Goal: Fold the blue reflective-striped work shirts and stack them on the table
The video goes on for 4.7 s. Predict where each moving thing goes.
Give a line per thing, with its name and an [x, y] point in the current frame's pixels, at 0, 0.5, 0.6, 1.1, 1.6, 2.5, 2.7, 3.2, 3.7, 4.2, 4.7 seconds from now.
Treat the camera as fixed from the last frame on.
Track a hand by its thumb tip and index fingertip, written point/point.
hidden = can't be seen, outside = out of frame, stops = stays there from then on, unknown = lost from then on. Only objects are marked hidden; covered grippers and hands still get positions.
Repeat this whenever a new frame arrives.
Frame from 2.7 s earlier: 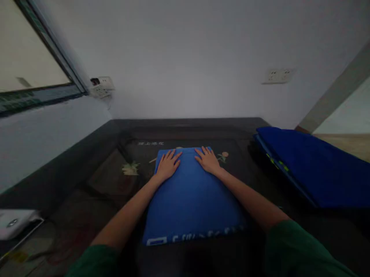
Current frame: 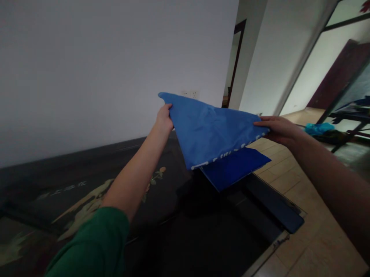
light blue work shirt with white Chinese characters: [209, 131] [223, 157] [224, 157] [224, 156] [223, 156] [226, 156] stops
left hand: [173, 103]/[177, 101] [198, 151]/[188, 145] [198, 151]/[186, 142] [199, 153]/[196, 145] [198, 156]/[199, 149] [190, 173]/[196, 173] [152, 204]/[159, 204] [117, 263]/[116, 275] [117, 275]/outside outside outside

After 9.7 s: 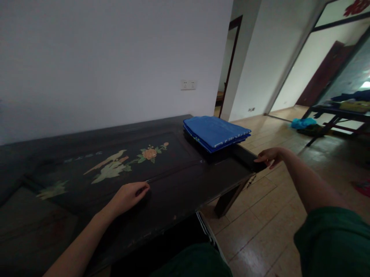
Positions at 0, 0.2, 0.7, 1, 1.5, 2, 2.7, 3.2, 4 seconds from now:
right hand: [251, 160]/[257, 160] [252, 161]/[257, 161] [254, 164]/[259, 164] [252, 158]/[258, 162] [243, 157]/[244, 154] [249, 154]/[247, 155] unknown

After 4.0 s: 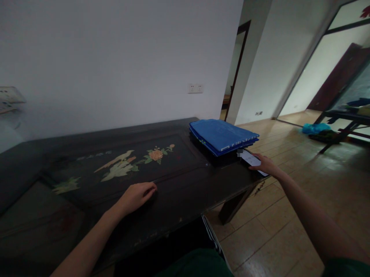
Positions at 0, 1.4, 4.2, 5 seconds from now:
light blue work shirt with white Chinese characters: [223, 134] [223, 134] [211, 132] [168, 159]
left hand: [154, 190]/[155, 193] [145, 184]/[147, 187] [154, 187]/[159, 188] [141, 148]/[142, 158]
right hand: [249, 166]/[251, 154] [149, 183]/[151, 185] [208, 119]/[214, 121] [167, 93]/[180, 105]

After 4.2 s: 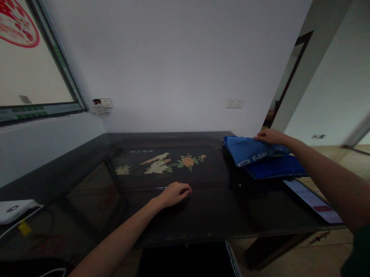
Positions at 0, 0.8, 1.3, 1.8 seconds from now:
light blue work shirt with white Chinese characters: [252, 150] [210, 169] [214, 117] [205, 122]
left hand: [188, 192]/[191, 194] [187, 154]/[185, 162] [168, 63]/[167, 78] [183, 16]/[186, 41]
right hand: [250, 136]/[258, 140] [219, 111]/[229, 121] [236, 58]/[251, 70] [219, 43]/[239, 56]

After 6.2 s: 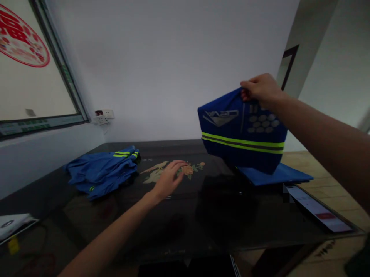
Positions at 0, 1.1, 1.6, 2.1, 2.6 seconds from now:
dark blue work shirt with Anji logo: hidden [198, 102] [177, 110] [172, 185] [173, 215]
left hand: [182, 170]/[186, 163] [143, 34]/[147, 52] outside [163, 58]/[161, 75] [143, 205]/[151, 175]

